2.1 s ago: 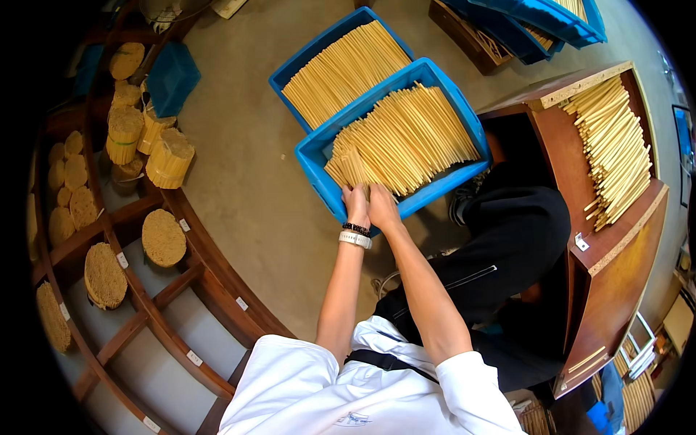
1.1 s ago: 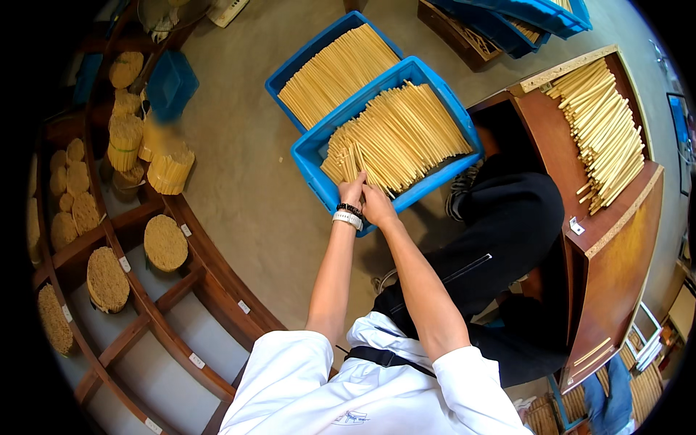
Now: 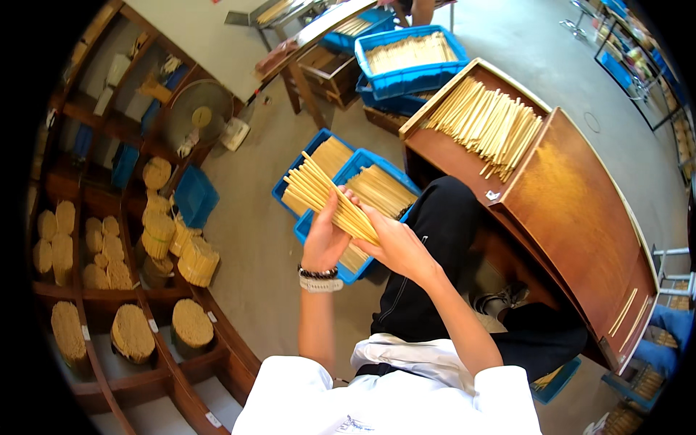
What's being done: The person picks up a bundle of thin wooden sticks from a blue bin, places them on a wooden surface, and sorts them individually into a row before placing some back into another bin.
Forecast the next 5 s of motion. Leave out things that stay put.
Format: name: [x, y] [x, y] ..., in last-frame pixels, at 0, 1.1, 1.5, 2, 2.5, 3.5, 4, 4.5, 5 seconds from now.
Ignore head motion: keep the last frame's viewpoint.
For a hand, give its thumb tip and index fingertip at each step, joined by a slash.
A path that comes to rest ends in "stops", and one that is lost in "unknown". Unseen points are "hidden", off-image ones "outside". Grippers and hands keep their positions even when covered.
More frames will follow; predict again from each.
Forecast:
bundle of thin wooden sticks: [332, 200] [519, 249] [503, 235] [484, 234] [469, 230] [465, 232] [467, 226] [496, 227] [496, 239]
thin wooden stick: hidden hidden hidden hidden [544, 188] [548, 168] stops
thin wooden stick: hidden hidden hidden hidden hidden hidden hidden [528, 210] [538, 226]
left hand: [330, 191]/[343, 190] [544, 267]/[546, 255] [521, 249]/[523, 243] [498, 246]/[502, 245] [484, 235]/[487, 235] [480, 239]/[484, 237] [484, 233]/[488, 229] [511, 235]/[516, 236] [512, 243]/[513, 245]
right hand: [358, 241]/[364, 208] [537, 286]/[533, 274] [545, 272]/[533, 260] [504, 239]/[505, 238] [553, 176]/[552, 180] [555, 158]/[554, 171] [559, 158]/[559, 166] [518, 230]/[513, 228] [527, 232]/[527, 232]

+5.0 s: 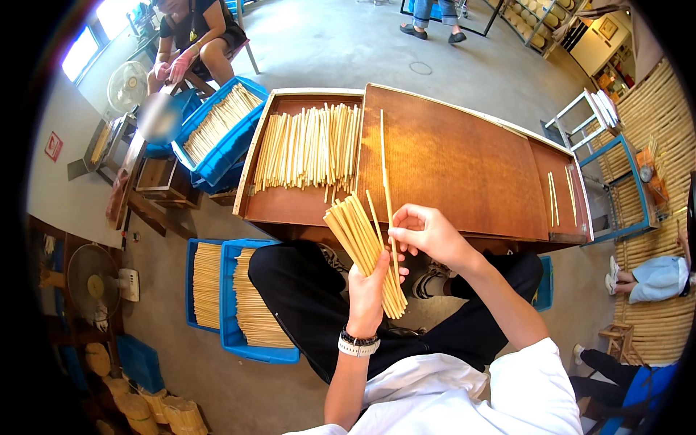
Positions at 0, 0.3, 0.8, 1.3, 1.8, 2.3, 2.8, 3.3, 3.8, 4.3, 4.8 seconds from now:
bundle of thin wooden sticks: [369, 257] [357, 260] [350, 263] [355, 265] [356, 265] [359, 264] [366, 262] [375, 264] [368, 266] stops
thin wooden stick: [391, 228] [404, 168] [396, 151] stops
thin wooden stick: hidden hidden hidden hidden hidden hidden [384, 246] [406, 236] [414, 160] [409, 156] [410, 155]
left hand: [385, 250]/[390, 249] [371, 256]/[376, 255] [366, 259]/[369, 259] [369, 261]/[373, 261] [372, 262]/[374, 260] [374, 261]/[377, 260] [384, 258]/[386, 256] [392, 261]/[396, 260] [384, 261]/[388, 262] stops
right hand: [391, 232]/[393, 230] [403, 158]/[406, 161] [394, 143]/[399, 146] [394, 141]/[397, 143] [394, 143]/[398, 145] [398, 143]/[403, 146] [386, 240]/[383, 244] [399, 234]/[399, 235] [409, 150]/[413, 156] [408, 145]/[412, 149] [407, 145]/[412, 148]

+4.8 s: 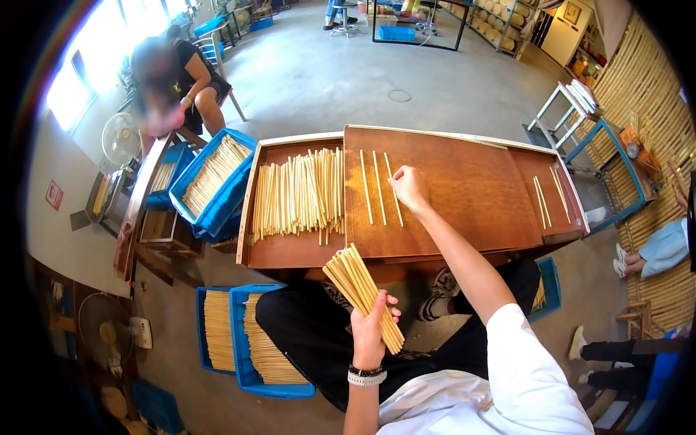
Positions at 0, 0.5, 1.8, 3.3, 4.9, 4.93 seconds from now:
right hand: [391, 179]/[396, 181] [392, 182]/[398, 182] [391, 181]/[393, 180] [380, 240]/[380, 241] [397, 177]/[403, 177] [396, 177]/[403, 177]

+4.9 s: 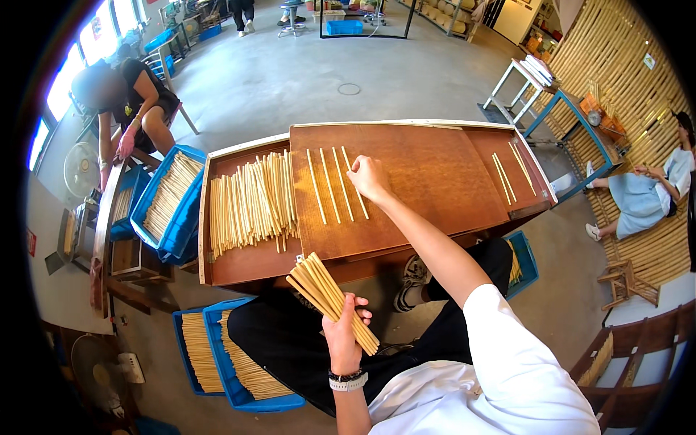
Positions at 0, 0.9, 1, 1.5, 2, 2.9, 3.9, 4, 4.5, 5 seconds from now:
bundle of thin wooden sticks: [335, 304] [355, 291] [362, 289] [358, 291] [351, 293] [352, 293] [369, 290] [368, 292] [364, 294] [359, 295]
thin wooden stick: hidden hidden hidden [382, 251] [366, 183] stops
thin wooden stick: hidden hidden hidden hidden hidden hidden [388, 267] [391, 266] [381, 187] [379, 185]
left hand: [348, 297]/[352, 298] [374, 287]/[375, 281] [380, 286]/[382, 281] [375, 283]/[381, 283] [369, 286]/[375, 288] [370, 286]/[375, 289] [386, 284]/[393, 281] [385, 286]/[392, 283] [380, 287]/[385, 286] [373, 288]/[379, 288]
right hand: [348, 171]/[355, 171] [367, 276]/[369, 280] [373, 275]/[376, 278] [381, 246]/[378, 246] [363, 178]/[368, 177] [363, 175]/[370, 174] [390, 266]/[389, 266] [392, 263]/[391, 262] [379, 180]/[381, 179] [375, 177]/[378, 173]

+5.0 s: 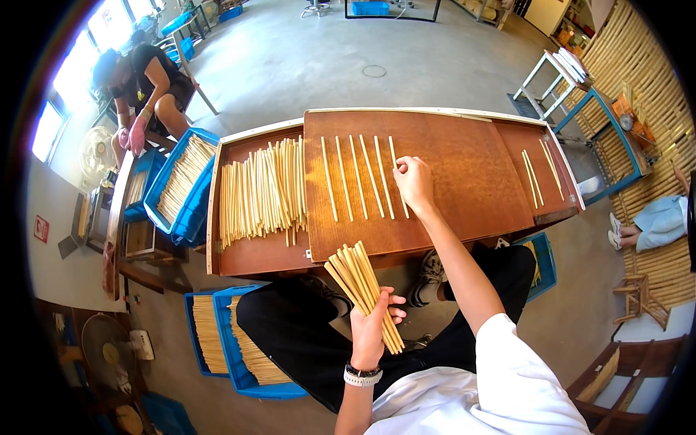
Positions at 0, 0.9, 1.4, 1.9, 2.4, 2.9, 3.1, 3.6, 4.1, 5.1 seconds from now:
bundle of thin wooden sticks: [368, 298] [388, 296] [392, 300] [387, 303] [380, 299] [379, 298] [379, 297] [380, 295] [398, 295] [384, 299]
thin wooden stick: hidden [403, 287] [414, 286] [442, 237] [412, 177] stops
thin wooden stick: hidden hidden hidden hidden hidden hidden hidden hidden [415, 284] [428, 176]
left hand: [384, 293]/[390, 291] [405, 295]/[412, 290] [408, 297]/[415, 290] [401, 298]/[407, 297] [393, 295]/[398, 294] [391, 293]/[396, 292] unknown
right hand: [395, 169]/[399, 164] [404, 285]/[402, 285] [417, 284]/[414, 284] [441, 229]/[440, 232] [409, 167]/[415, 170] [407, 165]/[413, 167] [407, 165]/[414, 166] [405, 249]/[404, 249] [420, 279]/[418, 279] [425, 170]/[429, 171]

